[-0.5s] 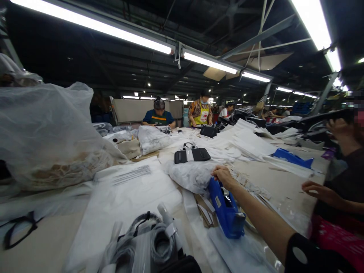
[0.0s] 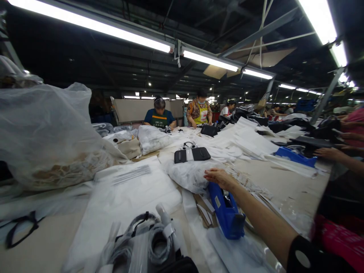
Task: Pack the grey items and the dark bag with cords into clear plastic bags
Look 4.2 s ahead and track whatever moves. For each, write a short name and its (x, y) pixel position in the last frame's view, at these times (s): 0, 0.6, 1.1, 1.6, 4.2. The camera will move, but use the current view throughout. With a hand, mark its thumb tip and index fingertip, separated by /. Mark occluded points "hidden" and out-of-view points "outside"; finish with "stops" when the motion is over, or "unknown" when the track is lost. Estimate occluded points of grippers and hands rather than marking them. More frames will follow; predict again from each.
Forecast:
strip of clear tape: hidden (162, 215) (129, 250) (130, 253) hidden
right hand: (206, 169)/(204, 169) (174, 207)/(178, 210) (151, 235)/(162, 243) (153, 239)/(160, 241) (133, 235)/(136, 228)

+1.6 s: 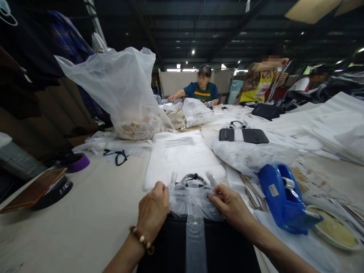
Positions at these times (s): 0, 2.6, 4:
black bag with plastic-wrapped handles and straps: (195, 224) (199, 217) (200, 218)
left hand: (165, 189)/(167, 194) (205, 220)/(199, 203) (204, 220)/(199, 203)
right hand: (210, 195)/(214, 199) (185, 186)/(187, 182) (191, 169)/(189, 172)

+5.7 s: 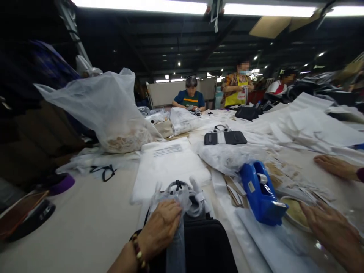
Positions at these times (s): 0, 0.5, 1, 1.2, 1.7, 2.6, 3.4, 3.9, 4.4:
black bag with plastic-wrapped handles and straps: (182, 226) (178, 203) stops
left hand: (178, 214)/(187, 212) (144, 192)/(146, 187) (145, 184)/(149, 185) (147, 178)/(146, 185) (180, 171)/(177, 172) (183, 169)/(180, 174) (174, 169)/(175, 171) (143, 170)/(141, 172) (133, 174)/(133, 174)
right hand: (305, 211)/(297, 209) (206, 185)/(201, 181) (195, 178)/(195, 181) (195, 179)/(197, 178) (189, 171)/(195, 171) (189, 170)/(194, 171) (175, 170)/(179, 171) (207, 167)/(204, 171) (199, 166)/(203, 165)

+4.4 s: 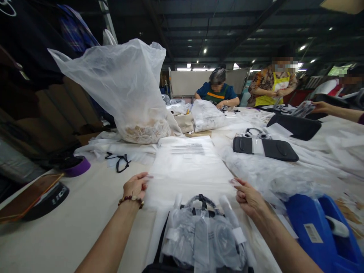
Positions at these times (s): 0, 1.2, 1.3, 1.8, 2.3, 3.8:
clear plastic bag with printed text: (191, 167) (191, 167) (194, 167) (195, 165) (197, 167) (197, 195)
left hand: (147, 173)/(147, 173) (165, 196)/(162, 209) (165, 194)/(162, 208) (169, 189)/(165, 202) (170, 187)/(167, 202) (149, 224)/(150, 219)
right hand: (232, 183)/(235, 181) (234, 202)/(236, 220) (237, 203)/(239, 221) (240, 199)/(240, 221) (236, 193)/(235, 217) (243, 230)/(239, 236)

